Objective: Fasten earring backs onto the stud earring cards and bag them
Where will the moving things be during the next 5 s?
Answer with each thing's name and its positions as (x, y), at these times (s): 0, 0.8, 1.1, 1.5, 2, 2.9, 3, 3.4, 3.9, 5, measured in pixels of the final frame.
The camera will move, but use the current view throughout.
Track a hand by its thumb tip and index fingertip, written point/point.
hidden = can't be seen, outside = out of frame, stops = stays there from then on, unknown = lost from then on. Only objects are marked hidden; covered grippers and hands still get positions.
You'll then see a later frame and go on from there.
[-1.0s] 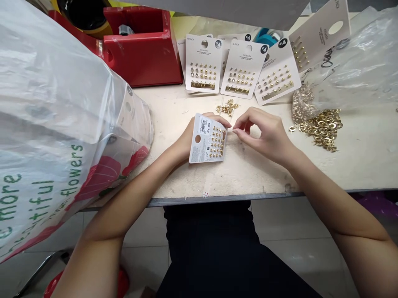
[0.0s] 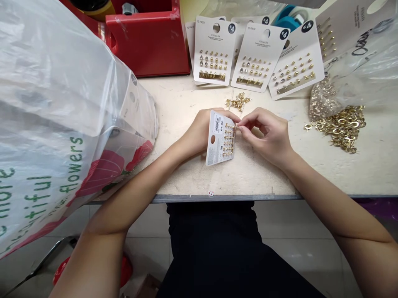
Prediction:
white stud earring card: (220, 138) (221, 145) (221, 146) (221, 144) (221, 145) outside outside outside (315, 70) (264, 83)
left hand: (242, 131)/(242, 127) (236, 129)/(242, 109) (237, 130)/(242, 113) (236, 129)/(241, 114) (239, 130)/(241, 115) (278, 142)/(277, 135) (277, 138)/(277, 136) (280, 138)/(277, 139) (246, 121)/(247, 122) (219, 104)/(221, 104)
right hand: (240, 126)/(240, 129) (236, 128)/(236, 132) (237, 128)/(236, 132) (237, 128)/(238, 131) (239, 130)/(239, 126) (385, 57)/(383, 52) (382, 59)/(384, 46) (386, 62)/(365, 56) (296, 82)/(289, 67) (251, 96)/(237, 80)

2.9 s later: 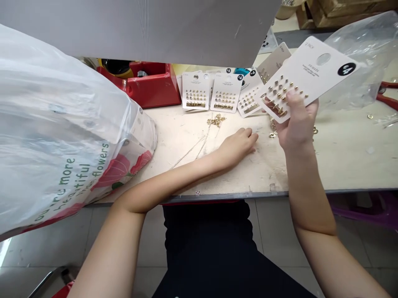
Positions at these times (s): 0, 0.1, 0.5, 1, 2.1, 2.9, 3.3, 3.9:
white stud earring card: (305, 80) (301, 83) (292, 89) (252, 100) (214, 110) (195, 131) (168, 113) (167, 108)
left hand: (250, 149)/(250, 144) (250, 146)/(251, 145) (250, 145)/(249, 147) (215, 133)/(216, 134) (193, 123)/(194, 123) (199, 131)/(198, 118) (187, 119)/(185, 112) (185, 116)/(180, 114)
right hand: (285, 92)/(288, 88) (281, 93)/(286, 85) (278, 96)/(275, 92) (241, 107)/(240, 98) (203, 118)/(203, 108) (195, 143)/(185, 120) (214, 116)/(209, 106) (212, 123)/(209, 127)

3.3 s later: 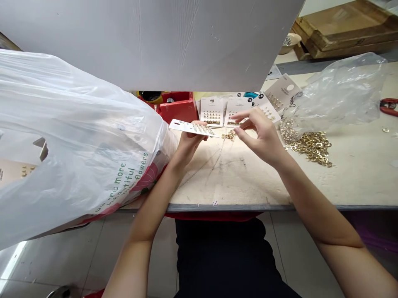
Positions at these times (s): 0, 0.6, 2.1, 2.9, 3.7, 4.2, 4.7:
white stud earring card: (193, 128) (192, 124) (207, 146) (212, 145) (218, 149) (216, 148) (218, 151)
left hand: (210, 132)/(206, 127) (206, 130)/(201, 129) (213, 138)/(218, 135) (219, 139)/(218, 141) (225, 145)/(217, 142) stops
right hand: (233, 129)/(228, 122) (228, 136)/(224, 140) (220, 137)/(222, 137) (222, 141)/(223, 141) stops

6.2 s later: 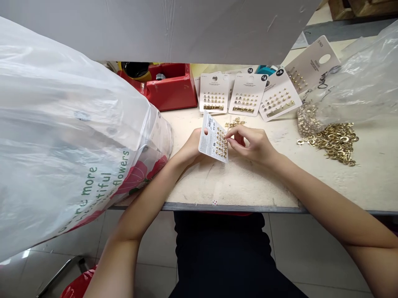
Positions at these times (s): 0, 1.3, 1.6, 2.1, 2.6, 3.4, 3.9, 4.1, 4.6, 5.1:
white stud earring card: (214, 138) (205, 131) (207, 133) (208, 134) stops
left hand: (213, 131)/(220, 141) (213, 131)/(210, 127) (213, 129)/(214, 132) (213, 131)/(220, 128) (202, 129)/(210, 134) (204, 125)/(207, 132) unknown
right hand: (228, 138)/(228, 141) (257, 140)/(256, 144) (256, 143)/(254, 147) (265, 146)/(264, 151) (246, 142)/(245, 145) (245, 139)/(245, 142) (246, 139)/(244, 141) (245, 140)/(245, 143) (248, 141)/(248, 144) (230, 135)/(233, 138)

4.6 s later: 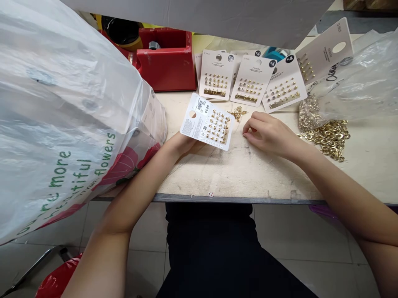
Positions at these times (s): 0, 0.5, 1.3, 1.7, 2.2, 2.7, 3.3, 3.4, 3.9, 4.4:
white stud earring card: (208, 123) (207, 124) (218, 122) (222, 124) (220, 126) (220, 127) (225, 126) (223, 124) (265, 94) (256, 74)
left hand: (209, 116)/(207, 121) (212, 117)/(216, 125) (237, 129)/(230, 130) (231, 119)/(225, 132) (226, 119)/(227, 133) (225, 120)/(224, 134) (232, 120)/(224, 134) (229, 116)/(224, 129) (230, 119)/(224, 119) unknown
right hand: (248, 132)/(248, 135) (234, 124)/(236, 127) (231, 127)/(235, 127) (234, 130)/(235, 131) (236, 131)/(237, 131) (237, 131)/(236, 135) (236, 130)/(236, 132) (235, 132)/(235, 123) (248, 101)/(243, 92) (246, 76)/(262, 51)

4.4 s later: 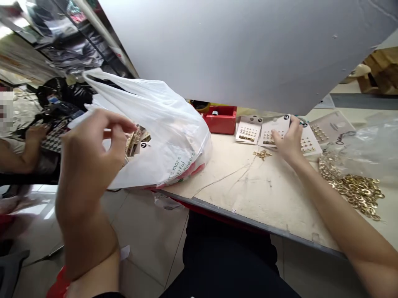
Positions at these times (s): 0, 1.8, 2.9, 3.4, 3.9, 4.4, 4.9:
white stud earring card: hidden hidden (99, 111) (232, 249) (306, 134) (386, 113) (330, 126)
right hand: (271, 130)/(284, 117) (287, 145)/(282, 142) (285, 148)/(277, 146) (269, 167)/(257, 168) (307, 151)/(303, 134) (362, 133)/(380, 115) (322, 140)/(330, 124)

